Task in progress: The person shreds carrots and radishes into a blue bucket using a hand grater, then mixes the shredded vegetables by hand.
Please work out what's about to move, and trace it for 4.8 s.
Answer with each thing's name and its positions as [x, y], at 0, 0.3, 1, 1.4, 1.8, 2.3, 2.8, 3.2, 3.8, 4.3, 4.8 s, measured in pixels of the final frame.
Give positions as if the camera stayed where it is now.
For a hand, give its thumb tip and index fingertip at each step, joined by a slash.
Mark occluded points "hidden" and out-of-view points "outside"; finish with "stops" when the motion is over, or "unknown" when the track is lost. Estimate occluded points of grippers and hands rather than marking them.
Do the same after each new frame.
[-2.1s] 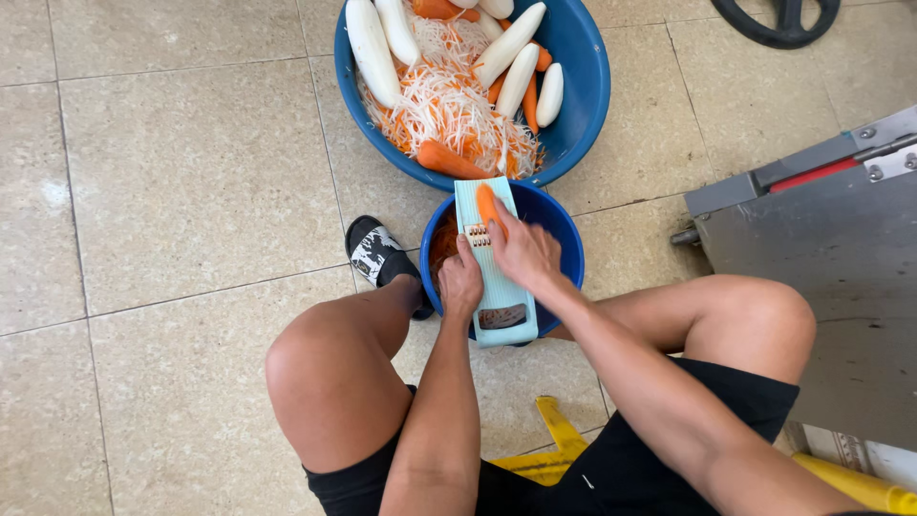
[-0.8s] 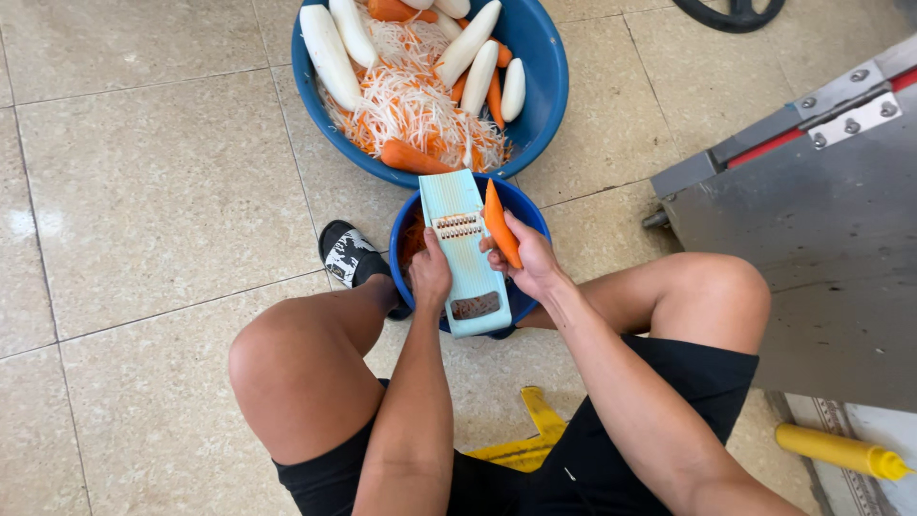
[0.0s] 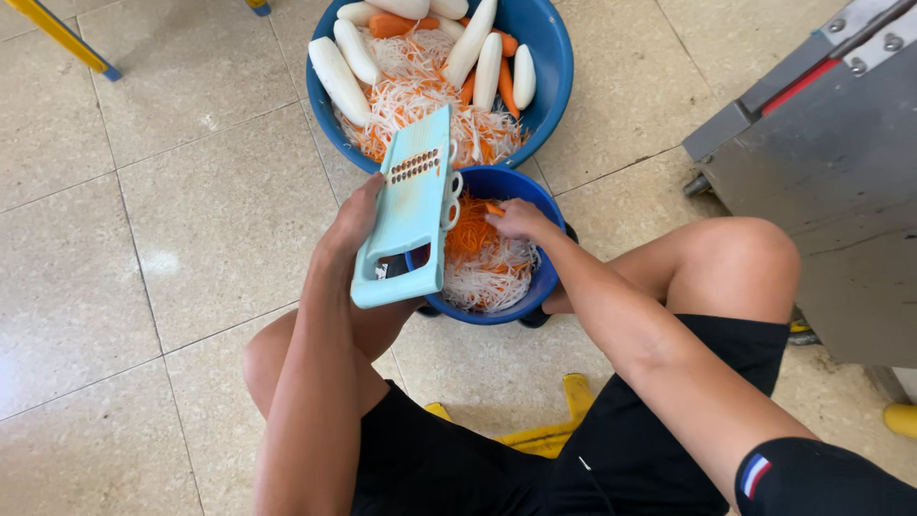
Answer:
light blue hand grater: [405, 209] [418, 187] [457, 254] stops
peeled carrot: [496, 211] [495, 214] [491, 226] [445, 267] [444, 268] [451, 262] [443, 257] [421, 200] [437, 253] [438, 235] [441, 233]
left hand: [379, 173]/[398, 189] [373, 162]/[407, 170] [415, 234]/[434, 239] [416, 231]/[439, 246] stops
right hand: [487, 214]/[502, 210] [454, 275]/[464, 264] [484, 228]/[496, 219] [453, 292]/[446, 254] [452, 292]/[446, 255] [463, 285]/[456, 250] [453, 280]/[444, 245] [426, 218]/[425, 189] [446, 274]/[442, 240] [446, 256]/[444, 226] [454, 251]/[446, 218]

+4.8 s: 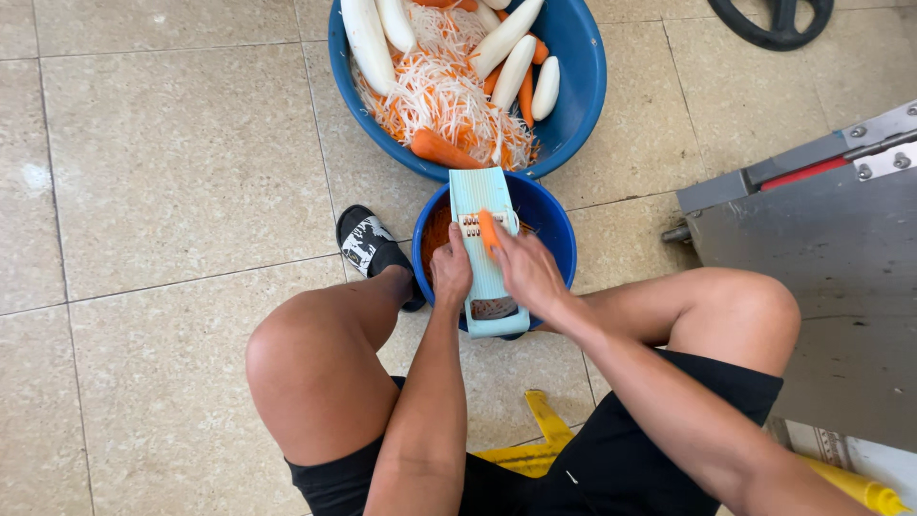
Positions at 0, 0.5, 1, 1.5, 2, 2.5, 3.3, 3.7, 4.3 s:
peeled carrot: [489, 232] [489, 218] [479, 203] [480, 190] [477, 181] [473, 169] [495, 262] [490, 230] [497, 265]
right hand: [500, 253]/[496, 219] [494, 237]/[495, 210] [483, 216]/[486, 194] [484, 200]/[488, 176] [480, 187]/[483, 167] [474, 174]/[479, 161] [503, 270]/[502, 250] [498, 240]/[498, 222] [502, 274]/[506, 261]

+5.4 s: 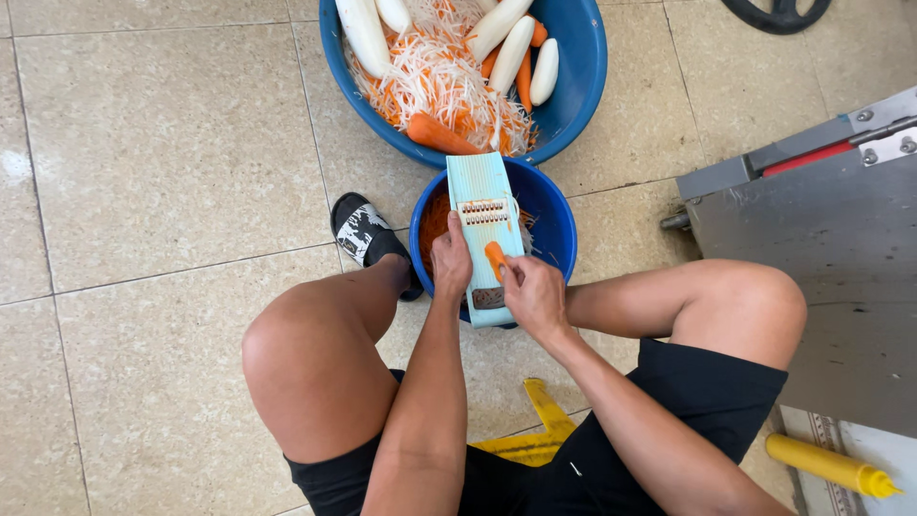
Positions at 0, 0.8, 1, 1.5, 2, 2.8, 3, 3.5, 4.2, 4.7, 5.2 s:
light blue hand grater: [487, 239] [493, 246] [490, 244] [489, 243] [492, 243] [490, 240] [493, 245] [492, 244] [490, 239] [508, 242] [504, 253]
peeled carrot: [497, 259] [480, 168] [491, 219] [488, 195] [478, 166] [500, 255] [483, 159] [489, 191] [493, 228] [530, 183] [564, 128]
left hand: [453, 213]/[471, 238] [457, 217]/[471, 239] [456, 215]/[471, 236] [454, 213]/[469, 236] [455, 214]/[470, 238] [455, 214]/[474, 239] [457, 215]/[472, 240] [458, 214]/[472, 237] [456, 211]/[473, 233] [477, 198]/[450, 196] [569, 57]/[543, 66]
right hand: [503, 263]/[506, 260] [483, 171]/[488, 177] [497, 223]/[501, 224] [495, 196]/[502, 199] [485, 166]/[489, 171] [505, 251]/[507, 251] [487, 161]/[489, 165] [493, 195]/[495, 199] [501, 231]/[497, 229] [537, 185]/[537, 180] [569, 119]/[569, 117]

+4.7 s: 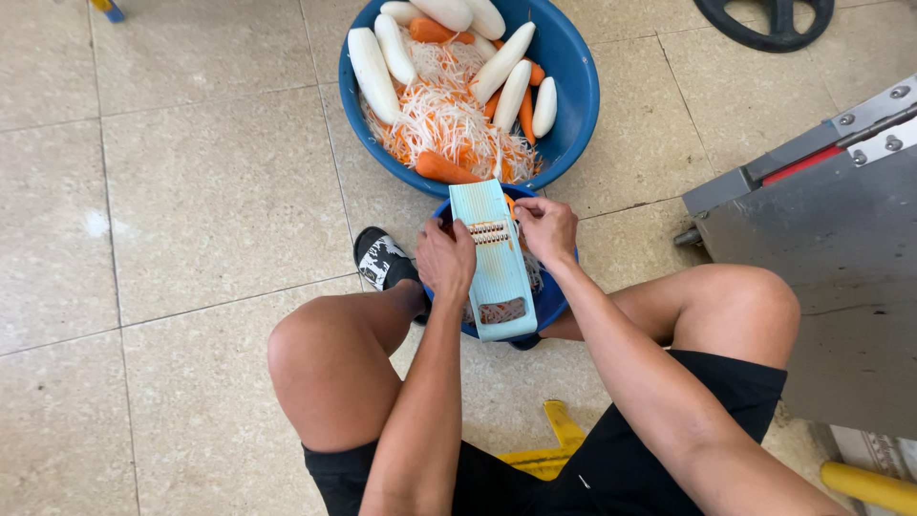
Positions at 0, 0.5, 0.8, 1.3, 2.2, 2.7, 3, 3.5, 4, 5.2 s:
light blue hand grater: [491, 259] [489, 270] [489, 270] [489, 270] [489, 270] [489, 270] [479, 264] [429, 234] [429, 228] [475, 273]
peeled carrot: [512, 205] [542, 154] [527, 182] hidden hidden hidden hidden hidden hidden hidden
peeled white radish: [512, 96] [512, 96] [512, 96] [511, 127] [530, 125] [510, 268] [542, 215] [518, 229] [522, 298] [482, 297]
left hand: [459, 222]/[437, 222] [518, 89]/[501, 100] [504, 94]/[489, 97] [488, 115]/[476, 105] [513, 115]/[495, 121] [515, 239]/[507, 256] [472, 260]/[448, 258] [415, 230]/[429, 237] [407, 227]/[427, 242] [438, 253]/[450, 268]
right hand: [517, 206]/[518, 202] [545, 145]/[546, 144] [532, 154]/[533, 154] [491, 149]/[515, 151] [542, 130]/[529, 119] [532, 278]/[524, 222] [543, 257]/[563, 229] [500, 233]/[509, 229] [506, 309]/[515, 289] [484, 322]/[497, 276]

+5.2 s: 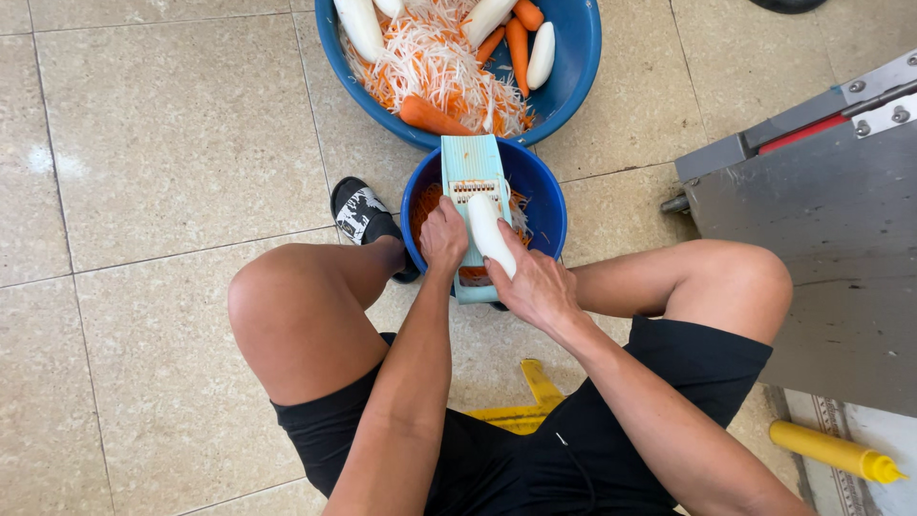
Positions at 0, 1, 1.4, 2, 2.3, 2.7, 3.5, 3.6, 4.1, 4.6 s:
peeled white radish: [491, 238] [471, 135] [485, 211] [472, 139] [496, 243] [488, 177] [475, 186] [468, 125] [476, 149] [481, 191]
right hand: [490, 265]/[504, 219] [469, 156]/[483, 120] [487, 240]/[496, 198] [470, 157]/[482, 122] [496, 252]/[502, 212] [489, 202]/[497, 166] [476, 207]/[489, 171] [464, 142]/[481, 109] [476, 170]/[490, 136] [480, 212]/[494, 175]

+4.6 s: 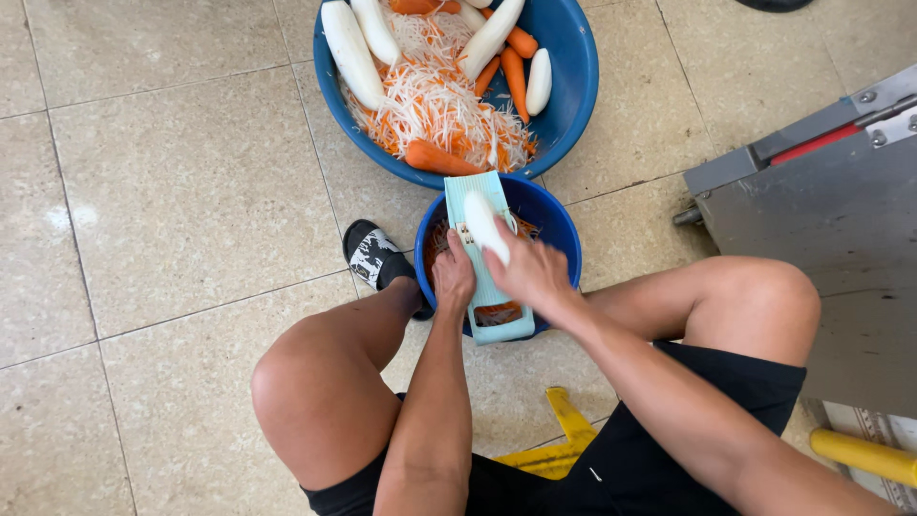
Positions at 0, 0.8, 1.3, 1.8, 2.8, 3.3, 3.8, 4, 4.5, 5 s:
peeled white radish: [487, 229] [492, 218] [477, 186] [472, 168] [478, 181] [482, 208] [495, 249] [474, 156] [474, 168] [485, 207]
right hand: [488, 251]/[498, 212] [495, 239]/[503, 203] [483, 206]/[494, 173] [478, 186]/[488, 153] [475, 195]/[487, 165] [481, 225]/[491, 195] [495, 272]/[503, 234] [471, 168]/[486, 139] [471, 182]/[484, 153] [483, 219]/[497, 192]

